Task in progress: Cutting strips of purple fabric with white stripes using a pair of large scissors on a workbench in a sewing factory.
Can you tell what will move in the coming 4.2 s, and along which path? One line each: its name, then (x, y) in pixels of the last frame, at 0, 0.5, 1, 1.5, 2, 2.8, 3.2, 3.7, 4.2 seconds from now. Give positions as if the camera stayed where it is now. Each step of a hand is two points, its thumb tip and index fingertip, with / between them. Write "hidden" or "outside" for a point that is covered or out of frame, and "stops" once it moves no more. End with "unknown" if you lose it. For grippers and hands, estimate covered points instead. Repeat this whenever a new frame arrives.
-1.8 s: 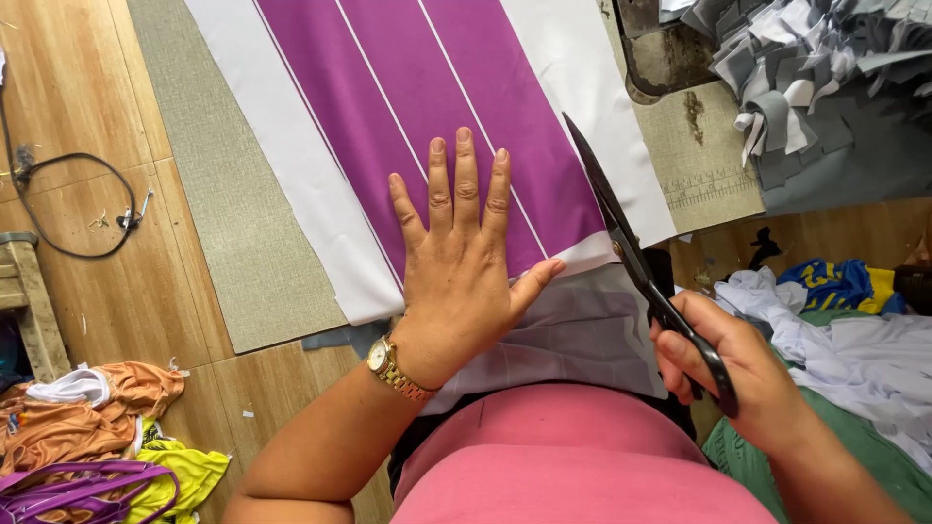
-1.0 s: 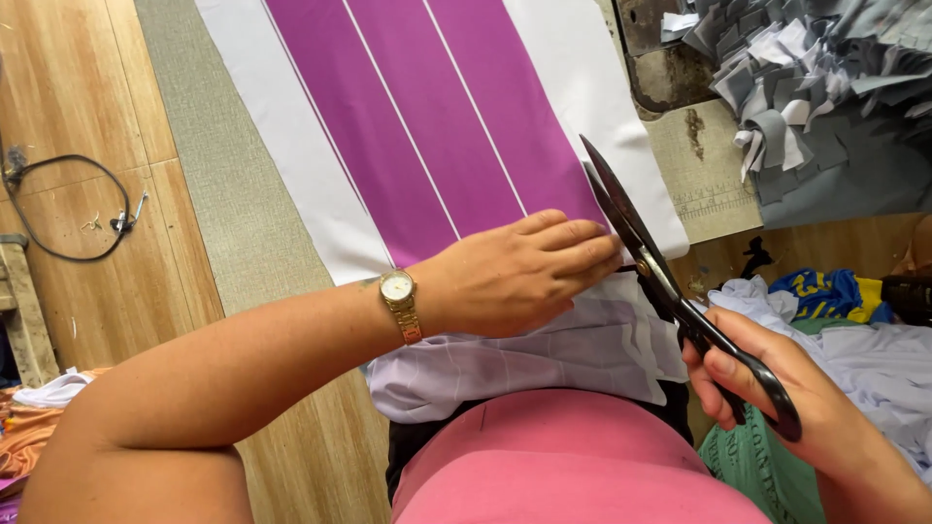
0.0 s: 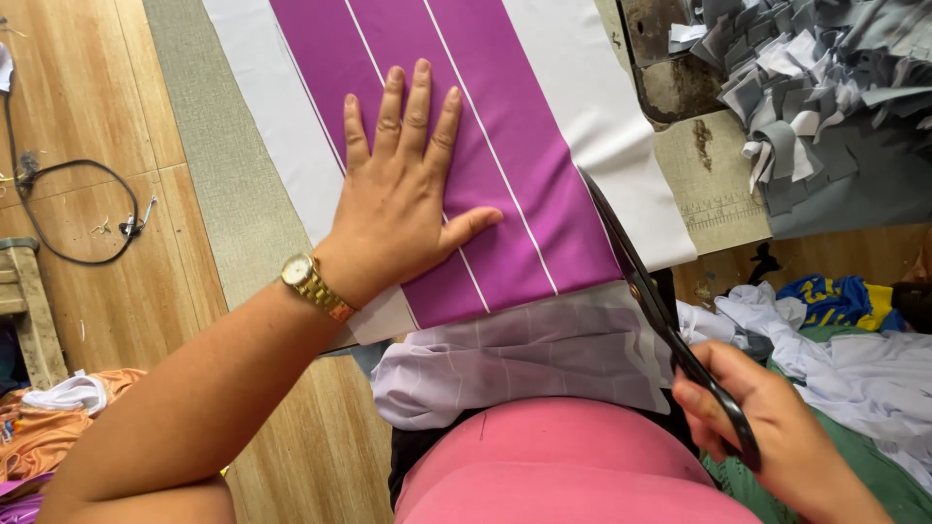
large black scissors: (650, 297) (653, 324) (644, 305) (628, 280) (622, 266) (620, 276) (613, 261) (616, 274) (615, 259)
left hand: (506, 216)/(456, 89) (523, 276)/(470, 157) (535, 292)/(474, 168) (537, 301)/(478, 177) (546, 327)/(492, 205) (530, 293)/(474, 196) (460, 227)/(382, 133) (477, 280)/(405, 189) (510, 278)/(453, 181)
right hand: (677, 386)/(689, 403) (685, 417)/(693, 433) (672, 397)/(685, 412) (651, 364)/(661, 380) (647, 344)/(657, 363) (645, 358)/(645, 371) (638, 339)/(637, 356) (646, 357)/(639, 368) (639, 338)/(655, 376)

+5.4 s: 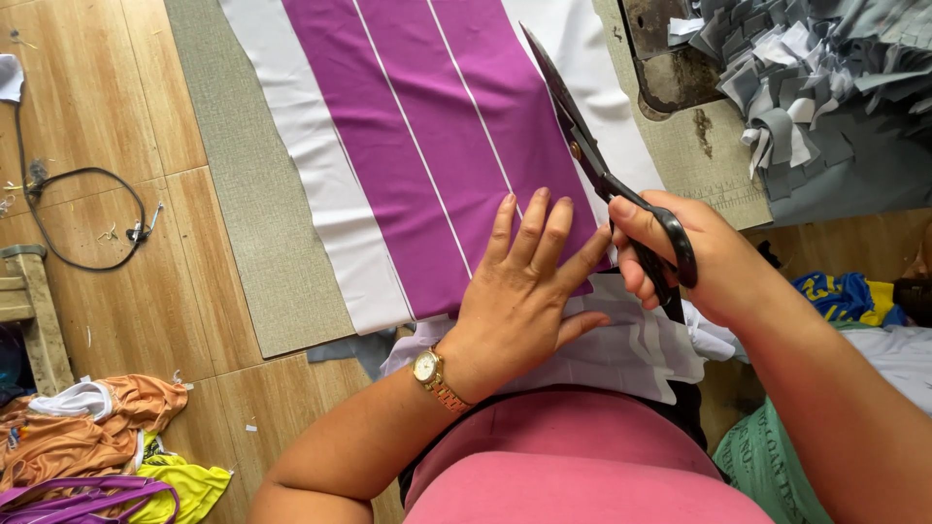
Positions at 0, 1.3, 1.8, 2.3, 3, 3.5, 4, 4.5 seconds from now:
large black scissors: (587, 151) (552, 73) (536, 19) outside outside outside (554, 3) outside
purple fabric with white stripes: (437, 153) (441, 150) (444, 143) (443, 133) (447, 125) (446, 127) (436, 121) (433, 112)
left hand: (609, 321)/(610, 226) (603, 336)/(622, 240) (603, 339)/(625, 242) (605, 347)/(621, 243) (576, 197)/(587, 101) (587, 221)/(602, 130) (590, 228)/(607, 135) (592, 228)/(609, 134)
right hand: (619, 201)/(615, 243) (561, 113)/(583, 155) (539, 51)/(562, 100) (528, 13)/(553, 63) outside/(559, 57) (518, 3)/(548, 57) outside/(536, 19) outside

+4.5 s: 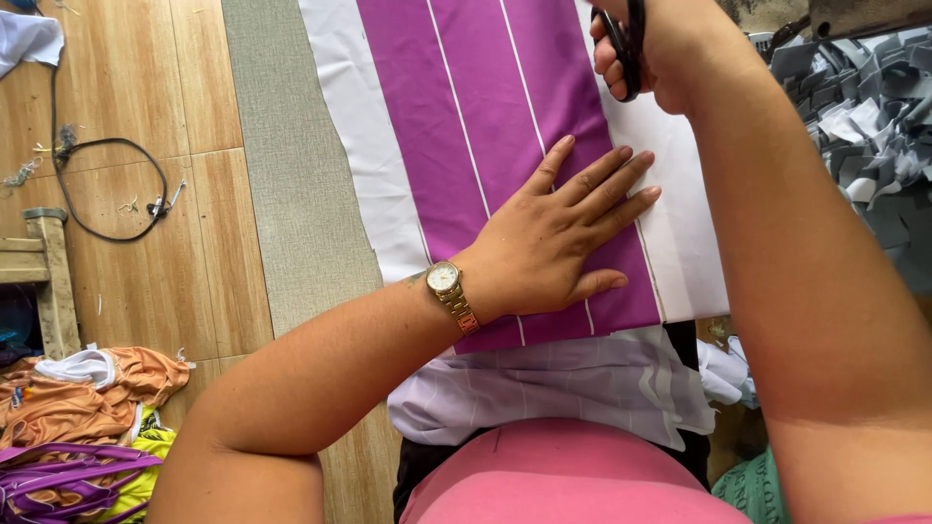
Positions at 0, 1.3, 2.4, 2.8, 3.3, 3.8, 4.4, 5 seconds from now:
large black scissors: (626, 41) outside (781, 286) (772, 279) (658, 312) (739, 341) (709, 376) (695, 359)
purple fabric with white stripes: (498, 167) (548, 246) (483, 190) (645, 250) (487, 179) (506, 209) (509, 237) (505, 238)
white fabric offcut strip: hidden (718, 323) (516, 379) stops
left hand: (630, 281)/(661, 190) (768, 521)/(776, 503) (482, 22)/outside (591, 324)/(617, 227) (339, 161)/(359, 98) (571, 224)/(562, 127) (533, 284)/(537, 184) (533, 291)/(537, 190)
right hand: (592, 9)/(600, 30) outside (808, 409)/(811, 403) (791, 387)/(797, 382) (682, 397)/(707, 402) (770, 434)/(769, 437) (760, 469)/(725, 472) (723, 455)/(709, 452)

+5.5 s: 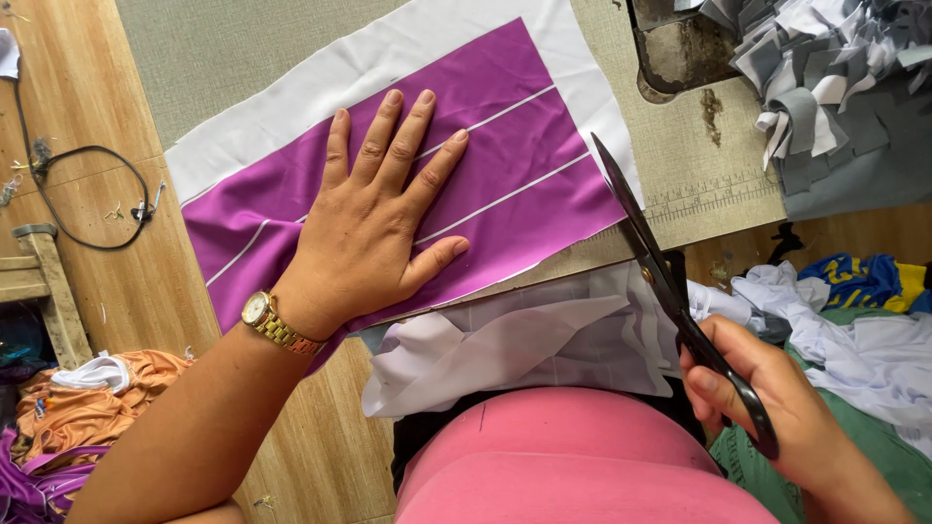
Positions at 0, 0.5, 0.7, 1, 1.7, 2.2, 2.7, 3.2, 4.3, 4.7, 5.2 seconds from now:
large black scissors: (661, 279) (644, 250) (638, 238) (635, 226) (608, 166) (600, 145) (731, 196) (579, 96) (674, 68) (708, 267) (717, 341)
purple fabric with white stripes: (408, 175) (404, 174) (405, 176) (402, 174) (397, 178) (398, 179) (411, 204) (438, 230) (422, 104) (400, 131) (421, 136)
left hand: (475, 243)/(467, 133) (474, 243)/(465, 133) (474, 242)/(466, 133) (476, 242)/(468, 132) (474, 243)/(469, 135) (474, 243)/(470, 136) (497, 221)/(444, 96) (354, 262)/(242, 227) outside (475, 113)/(420, 13) (536, 217)/(488, 117)
right hand: (690, 370)/(687, 375) (676, 338)/(676, 356) (666, 319)/(670, 339) (663, 301)/(676, 332) (637, 245)/(665, 278) (631, 219)/(654, 250) (742, 334)/(738, 310) (595, 217)/(644, 153) (633, 200)/(653, 153) (730, 383)/(720, 351) (768, 457)/(764, 445)

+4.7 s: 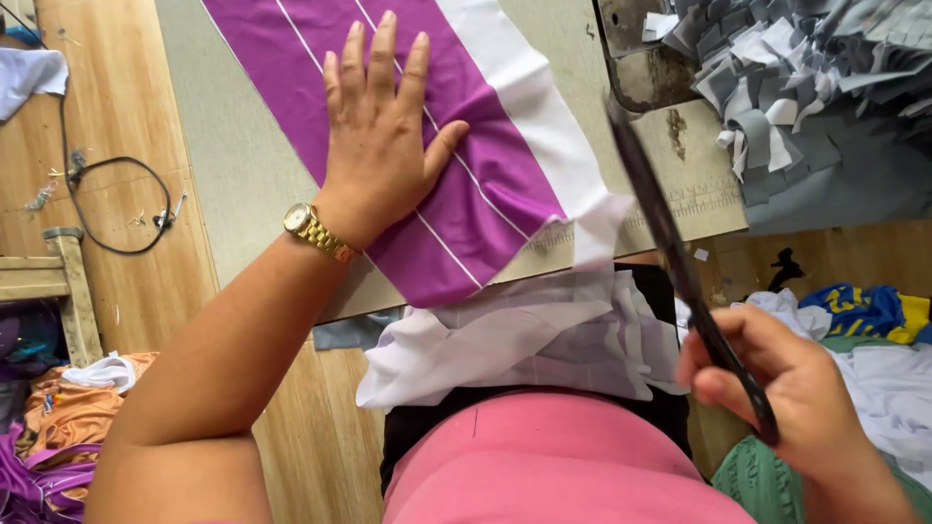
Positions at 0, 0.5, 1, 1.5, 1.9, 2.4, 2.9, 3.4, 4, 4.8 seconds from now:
large black scissors: (681, 269) (701, 350) (668, 350) (656, 328) (640, 301) (626, 277) (610, 256) (624, 284) (592, 242) (548, 183)
purple fabric with white stripes: (400, 138) (419, 142) (413, 150) (408, 148) (405, 149) (402, 151) (402, 155) (392, 160) (382, 161) (383, 159)
left hand: (469, 124)/(422, 36) (522, 220)/(479, 127) (531, 231)/(479, 136) (535, 235)/(481, 140) (541, 237)/(477, 139) (542, 240)/(473, 139) (539, 241)/(475, 142) (549, 279)/(486, 180) (551, 287)/(489, 185) (549, 289)/(487, 185)
right hand: (700, 378)/(694, 351) (748, 463)/(745, 452) (711, 448)/(703, 448) (688, 426)/(698, 431) (674, 393)/(673, 394) (660, 367)/(663, 373) (644, 342)/(656, 358) (654, 363)/(670, 384) (622, 311)/(647, 335) (577, 248)/(604, 274)

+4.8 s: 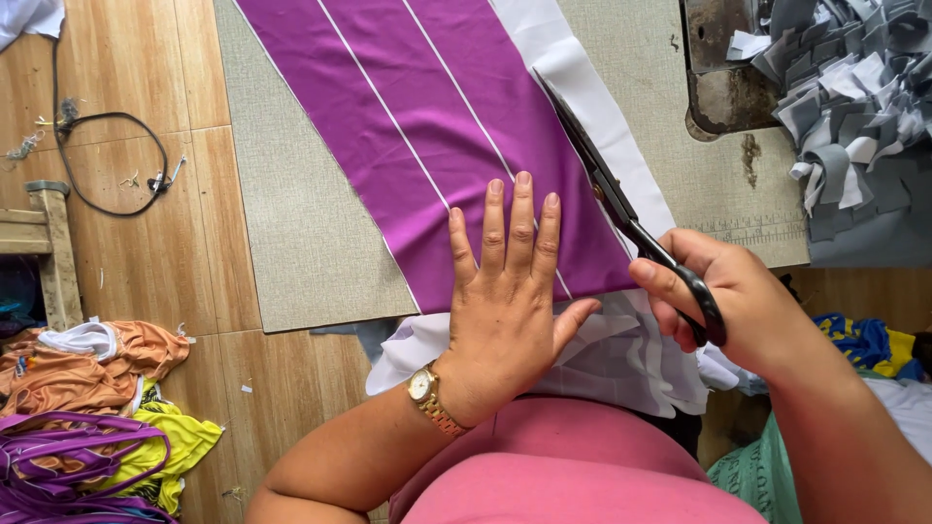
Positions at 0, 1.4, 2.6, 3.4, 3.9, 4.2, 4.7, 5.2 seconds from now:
large black scissors: (612, 196) (716, 376) (646, 318) (625, 262) (650, 318) (628, 283) (625, 272) (615, 253)
purple fabric with white stripes: (444, 153) (451, 161) (446, 157) (445, 154) (432, 152) (428, 138) stops
left hand: (599, 305)/(555, 193) outside/(405, 9) (470, 234)/(403, 129) (472, 234)/(400, 131) (503, 302)/(437, 197) (545, 266)/(479, 150) (550, 268)/(475, 156) (556, 285)/(485, 178)
right hand: (636, 267)/(660, 297) (760, 471)/(763, 468) (671, 418)/(683, 429) (646, 355)/(665, 375) (679, 416)/(688, 434) (651, 377)/(676, 397) (644, 358)/(673, 383) (635, 335)/(660, 362)

